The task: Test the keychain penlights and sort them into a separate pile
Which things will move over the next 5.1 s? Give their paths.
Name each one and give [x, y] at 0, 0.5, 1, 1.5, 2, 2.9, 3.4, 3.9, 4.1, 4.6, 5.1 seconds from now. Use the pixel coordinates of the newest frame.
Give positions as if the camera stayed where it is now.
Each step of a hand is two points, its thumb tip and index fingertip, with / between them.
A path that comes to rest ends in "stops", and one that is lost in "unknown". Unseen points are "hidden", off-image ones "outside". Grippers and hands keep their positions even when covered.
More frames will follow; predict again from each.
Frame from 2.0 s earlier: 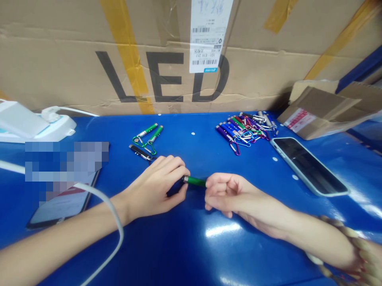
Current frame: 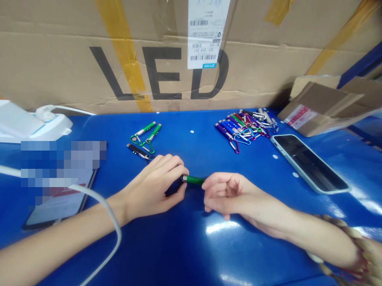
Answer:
green keychain penlight: [195, 180] [195, 180] [193, 180] [192, 179] [194, 181] [195, 180] [202, 183] [209, 190] [204, 188] [198, 184] [204, 189]
left hand: [184, 181]/[187, 181] [183, 180]/[187, 180] [183, 181]/[187, 181] [183, 181]/[187, 181] [184, 180]/[186, 181] [183, 180]/[187, 181] [188, 183]/[195, 178] [192, 194]/[194, 180] [192, 194]/[188, 183] [187, 184]/[190, 175] [181, 185]/[188, 176]
right hand: [205, 206]/[199, 190] [203, 206]/[198, 190] [207, 188]/[198, 185] [203, 199]/[194, 182] [204, 199]/[196, 183] [205, 194]/[198, 188] [202, 189]/[193, 178] [201, 196]/[193, 190] [199, 196]/[189, 184] [199, 189]/[191, 181] [200, 192]/[191, 186]

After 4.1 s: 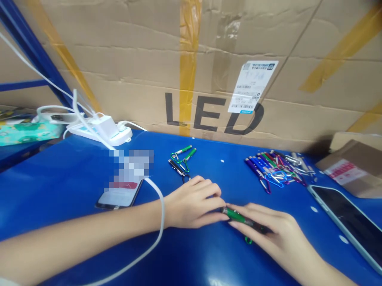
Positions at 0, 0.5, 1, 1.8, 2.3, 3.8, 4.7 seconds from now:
green keychain penlight: [238, 217] [232, 211] [237, 219] [251, 218] [249, 214] [246, 221] [241, 210]
left hand: [228, 219]/[221, 208] [223, 207]/[224, 201] [221, 207]/[226, 201] [215, 182]/[222, 192] [212, 185]/[221, 193] [213, 184]/[222, 198] [213, 183]/[223, 200]
right hand: [232, 223]/[222, 209] [233, 216]/[223, 207] [235, 219]/[221, 212] [233, 220]/[228, 214] [235, 215]/[229, 215] [235, 211]/[230, 225] [232, 210]/[222, 199]

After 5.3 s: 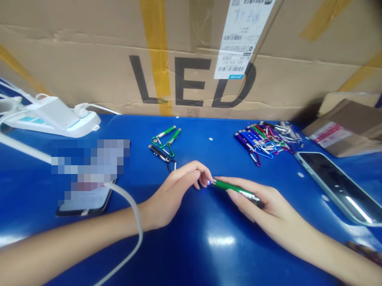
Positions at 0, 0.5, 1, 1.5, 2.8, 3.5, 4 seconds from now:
green keychain penlight: [235, 190] [237, 196] [237, 197] [238, 196] [232, 204] [230, 202] [231, 197]
left hand: [200, 169]/[210, 184] [196, 165]/[207, 171] [196, 165]/[205, 167] [198, 164]/[204, 167] [200, 166]/[208, 170] [201, 168]/[209, 171] [202, 169]/[210, 173]
right hand: [227, 191]/[211, 178] [228, 196]/[210, 187] [225, 199]/[212, 194] [227, 199]/[211, 191] [223, 206]/[208, 201] [223, 205]/[207, 192] [223, 205]/[209, 190]

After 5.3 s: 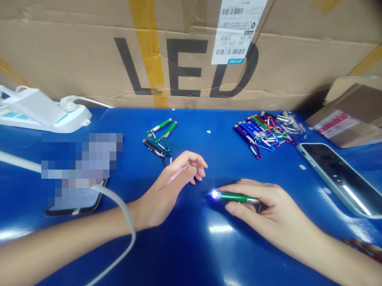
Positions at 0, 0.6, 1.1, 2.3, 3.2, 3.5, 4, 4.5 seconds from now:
green keychain penlight: [236, 198] [236, 202] [237, 183] [242, 138] stops
black keychain penlight: [154, 148] [154, 148] [154, 148] [147, 147] [208, 179] [210, 184] [215, 178] [200, 166]
left hand: [198, 164]/[205, 169] [196, 164]/[205, 169] [196, 164]/[205, 167] [178, 166]/[177, 150] unknown
right hand: [221, 201]/[212, 197] [222, 204]/[211, 201] [227, 189]/[220, 175] [237, 164]/[227, 165] [224, 186]/[209, 180] [217, 199]/[205, 190] [219, 184]/[210, 171] [204, 183]/[199, 178]

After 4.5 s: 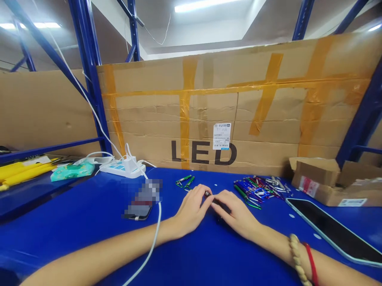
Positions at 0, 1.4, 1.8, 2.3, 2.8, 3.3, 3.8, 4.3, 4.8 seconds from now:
black keychain penlight: [210, 196] [217, 214] [223, 207] [222, 208] [217, 201] [203, 194] [208, 203] [206, 202] [209, 199]
left hand: [212, 195]/[212, 198] [206, 193]/[216, 197] [202, 189]/[213, 198] [197, 189]/[211, 197] [209, 194]/[213, 198] [207, 187]/[202, 194] [220, 200]/[218, 202] [212, 190]/[210, 204] [218, 197]/[213, 203]
right hand: [212, 204]/[210, 206] [219, 213]/[209, 210] [217, 204]/[216, 212] [216, 207]/[215, 212] [220, 201]/[213, 205] [219, 202]/[215, 195] [225, 192]/[216, 191] [223, 198]/[215, 192] [219, 201]/[213, 195]

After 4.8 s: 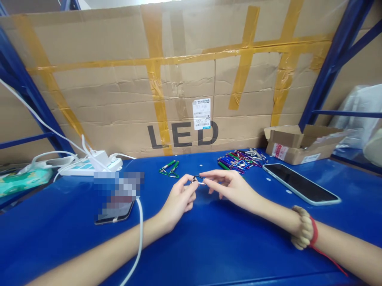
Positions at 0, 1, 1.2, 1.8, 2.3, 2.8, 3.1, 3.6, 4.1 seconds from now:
black keychain penlight: [193, 182] [192, 188] [191, 192] [195, 189] [189, 192] [188, 193] [189, 188] [191, 190] [193, 190]
right hand: [204, 182]/[197, 177] [203, 183]/[203, 184] [205, 184]/[205, 180] [212, 188]/[203, 193] [201, 194]/[194, 186] [202, 193]/[194, 188] [201, 186]/[195, 183] [203, 184]/[203, 187] [205, 182]/[204, 182]

